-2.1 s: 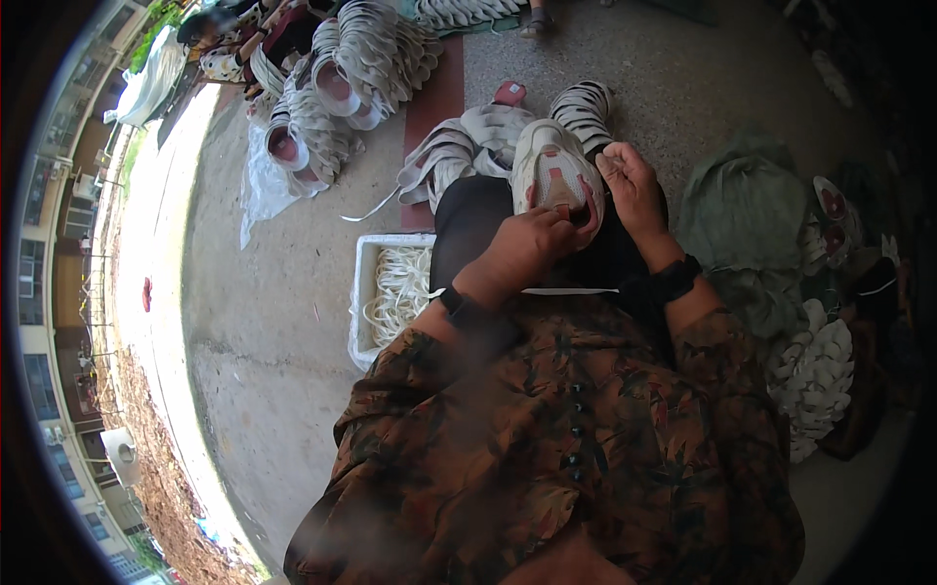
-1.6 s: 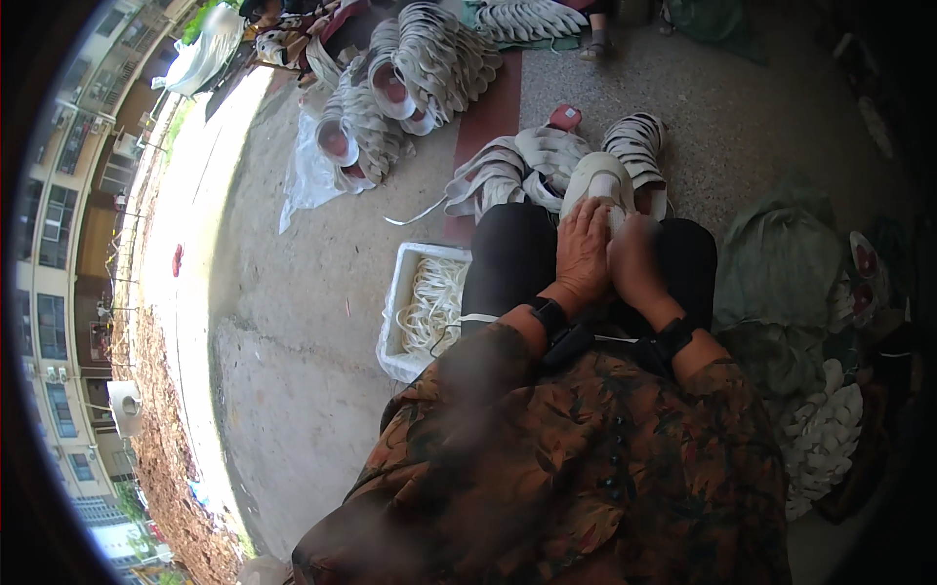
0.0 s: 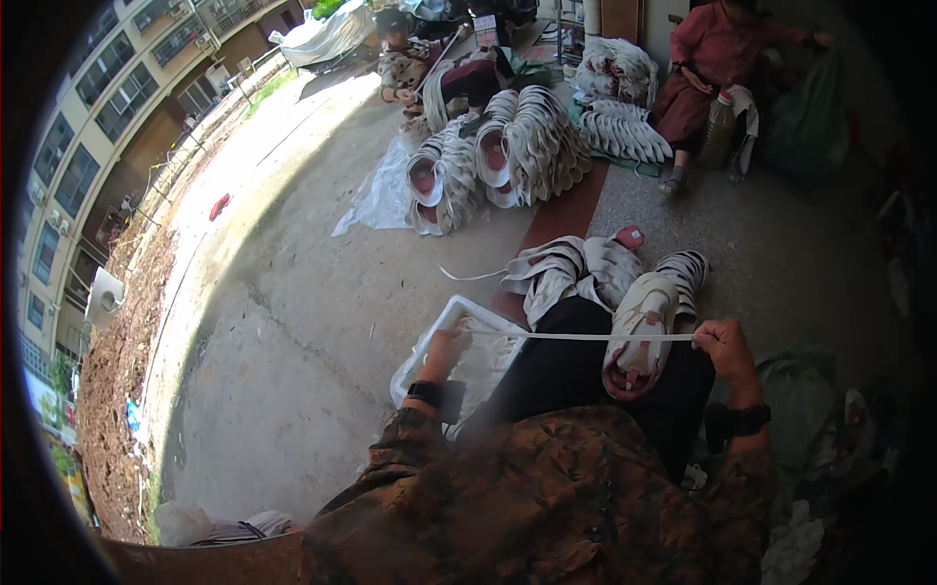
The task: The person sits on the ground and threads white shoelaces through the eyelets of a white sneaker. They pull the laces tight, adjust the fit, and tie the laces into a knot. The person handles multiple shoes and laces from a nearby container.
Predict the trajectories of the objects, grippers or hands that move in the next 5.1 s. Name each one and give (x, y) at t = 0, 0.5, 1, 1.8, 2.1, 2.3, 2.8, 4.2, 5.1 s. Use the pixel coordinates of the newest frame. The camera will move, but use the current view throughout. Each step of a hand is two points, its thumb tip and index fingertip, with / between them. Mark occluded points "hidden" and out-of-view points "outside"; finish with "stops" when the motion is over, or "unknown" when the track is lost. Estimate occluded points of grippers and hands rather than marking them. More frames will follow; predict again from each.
flat white shoelace: (586, 336) (619, 324) (651, 311) (646, 311) (649, 312) (646, 312) (659, 320) stops
left hand: (467, 335)/(469, 342) (655, 338)/(656, 323) (633, 315)/(630, 315) (631, 316)/(629, 313) (627, 313)/(622, 310) (623, 310)/(618, 306) (641, 321)/(634, 315) (587, 307)/(586, 302) (421, 308)/(419, 309)
right hand: (697, 340)/(696, 347) (644, 339)/(645, 343) (651, 325)/(660, 326) (642, 321)/(649, 321) (644, 321)/(650, 321) (641, 320)/(649, 320) (648, 332)/(657, 326) (693, 346)/(694, 337) (857, 458)/(858, 456)

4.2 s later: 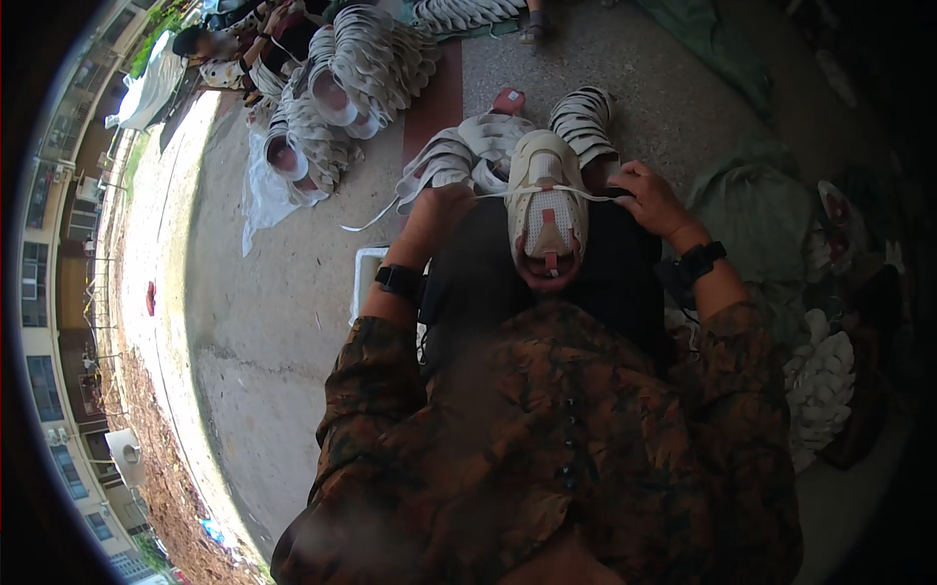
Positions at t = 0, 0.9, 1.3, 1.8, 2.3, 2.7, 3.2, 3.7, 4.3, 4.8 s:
white sneaker upper with pink trim: (546, 209) (546, 209) (546, 209) (546, 209) (549, 208) (547, 207) (543, 189) (547, 176) (547, 178) (548, 196)
flat white shoelace: (546, 189) (548, 186) (538, 185) (543, 182) (538, 189) (521, 191) (544, 193) (483, 200) (477, 209) (522, 190)
left hand: (472, 203)/(471, 198) (326, 288)/(326, 289) (311, 336)/(307, 343) (348, 311)/(348, 322) (450, 237)/(449, 252) (464, 219)/(465, 234) (548, 200)/(547, 192) (554, 204)/(549, 200) (559, 208)/(551, 198) (559, 229)/(554, 211)
right hand: (618, 193)/(615, 183) (861, 266)/(863, 264) (732, 244)/(734, 257) (571, 178)/(576, 184) (571, 180)/(577, 179) (552, 182)/(557, 177) (556, 196)/(562, 194) (553, 187)/(554, 186) (561, 187)/(564, 191) (561, 188)/(565, 188)

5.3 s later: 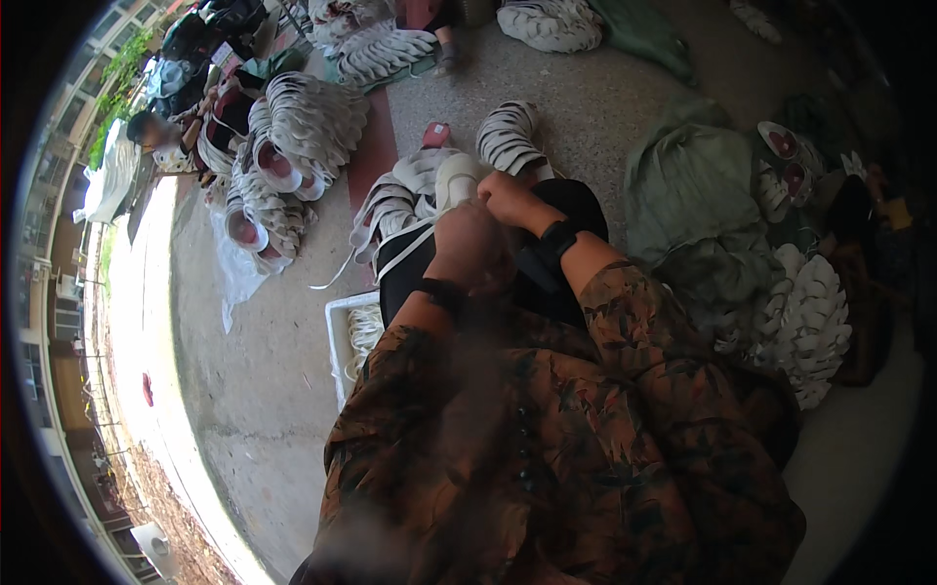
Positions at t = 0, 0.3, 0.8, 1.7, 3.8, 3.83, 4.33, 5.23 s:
white sneaker upper with pink trim: (467, 205) (460, 223) (463, 220) (478, 223) (471, 224) (473, 224) (472, 231) (471, 233)
flat white shoelace: (417, 240) (460, 228) (425, 236) (456, 211) (470, 201) (472, 201) (462, 204) (457, 211)
left hand: (492, 226)/(478, 209) (442, 256)/(435, 257) (351, 291)/(355, 291) (450, 208)/(444, 203) (490, 251)/(482, 244) (491, 251)/(481, 244) (459, 205)/(455, 196) (454, 212)/(462, 205)
right hand: (483, 201)/(482, 203) (475, 201)/(477, 202) (457, 227)/(459, 225) (470, 222)/(463, 204) (504, 143)/(495, 151) (508, 144)/(499, 151) (472, 197)/(471, 201) (460, 214)/(463, 218)

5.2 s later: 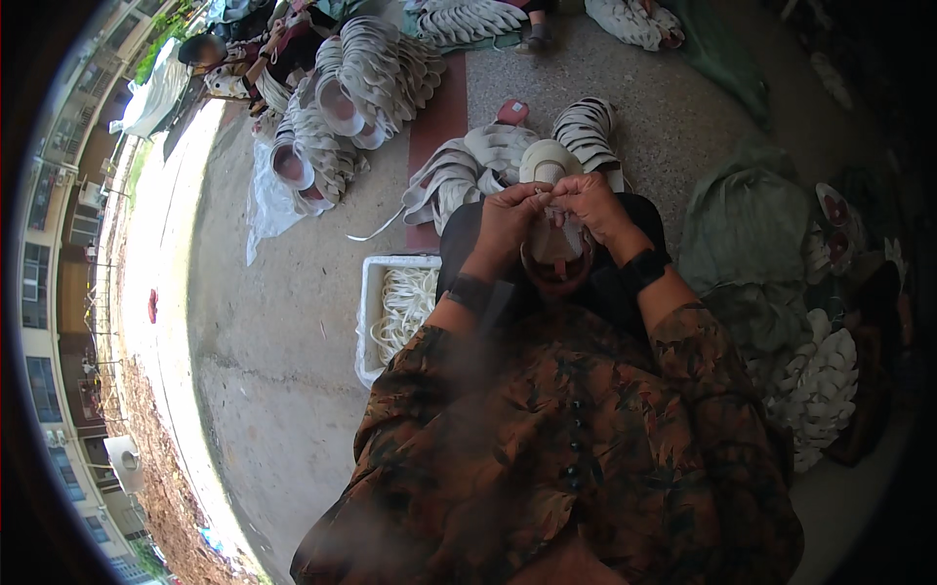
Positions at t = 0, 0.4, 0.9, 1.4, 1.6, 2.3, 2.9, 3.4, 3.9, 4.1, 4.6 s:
white sneaker upper with pink trim: (553, 222) (557, 219) (560, 196) (570, 198) (568, 199) (563, 203) (553, 201) (554, 206) (554, 213) (559, 205) (563, 205)
flat white shoelace: (548, 196) (548, 200) (528, 222) (628, 224) (654, 212) (599, 532) (551, 236) (546, 239) (568, 281) (570, 277) (557, 269)
left hand: (546, 197)/(553, 192) (547, 204)/(548, 193) (573, 255)/(579, 233) (523, 199)/(524, 177) (531, 196)/(536, 180) (550, 195)/(541, 170) (578, 264)/(584, 256) (576, 258)/(578, 258) (608, 365)/(591, 355) (602, 363)/(588, 354) (591, 340)/(590, 330)
right hand: (549, 200)/(552, 206) (547, 204)/(549, 213) (538, 82)/(534, 97) unknown

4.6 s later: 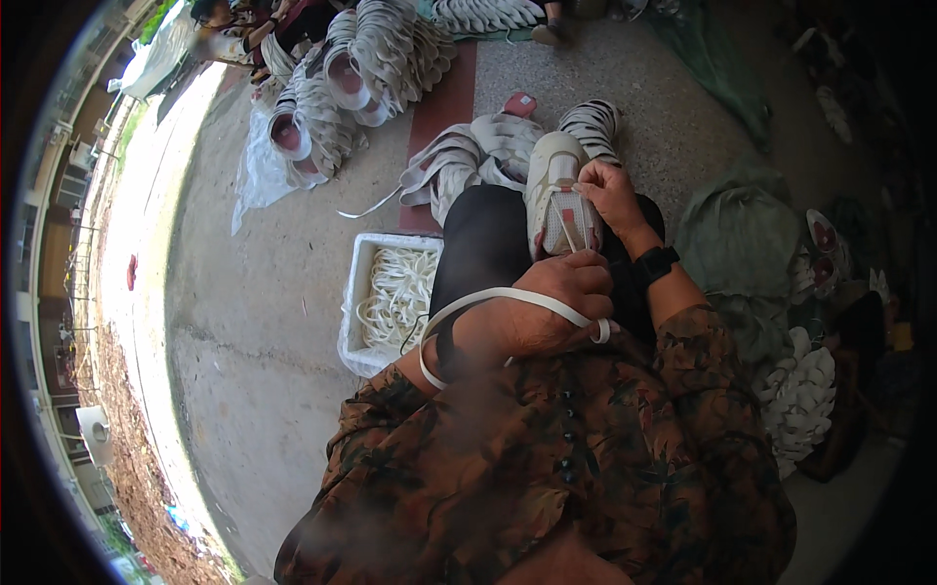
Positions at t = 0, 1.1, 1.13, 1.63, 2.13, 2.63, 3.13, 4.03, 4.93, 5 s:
flat white shoelace: (565, 256) (560, 238) (560, 234) (586, 251) (552, 206) (569, 191) (563, 193) (555, 194) (559, 186) (558, 186)
left hand: (600, 326)/(600, 315) (596, 303)/(591, 294) (591, 300)/(585, 291) (610, 365)/(600, 343) (383, 302)/(388, 319) (555, 202)/(553, 182) (487, 205)/(490, 202) (387, 288)/(383, 298) (534, 188)/(531, 196) (534, 185)/(532, 194)
right hand: (575, 185)/(581, 184) (561, 182)/(561, 194) (570, 181)/(569, 192) (558, 242)/(554, 222) (694, 293)/(699, 296) (571, 222)/(572, 187) (626, 203)/(623, 200) (704, 284)/(706, 288) (581, 187)/(586, 190) (583, 188)/(588, 190)

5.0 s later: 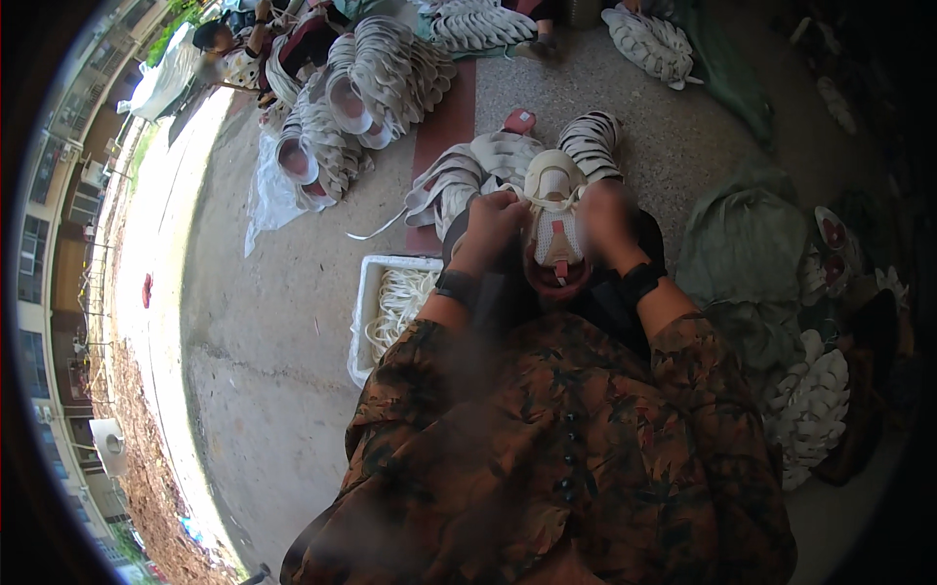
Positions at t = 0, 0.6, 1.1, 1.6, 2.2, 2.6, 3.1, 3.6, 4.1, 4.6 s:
flat white shoelace: (552, 205) (557, 207) (491, 213) (537, 204) (580, 217) (555, 217) (555, 216) (560, 208) (560, 210) (556, 215)
left hand: (527, 205)/(526, 215) (535, 212)/(527, 210) (539, 222)/(530, 223) (526, 222)/(524, 219) (561, 226)/(557, 228) (383, 250)/(379, 251) (474, 225)/(473, 226) (537, 218)/(529, 218) (528, 211)/(524, 210) (535, 205)/(538, 210)
right hand: (578, 205)/(584, 207) (586, 217)/(586, 212) (545, 219)/(547, 216) (562, 215)/(563, 214) (619, 213)/(621, 234) (755, 262)/(755, 272) (591, 234)/(592, 208) (585, 198)/(591, 198) (575, 197)/(575, 205) (573, 201)/(571, 207)

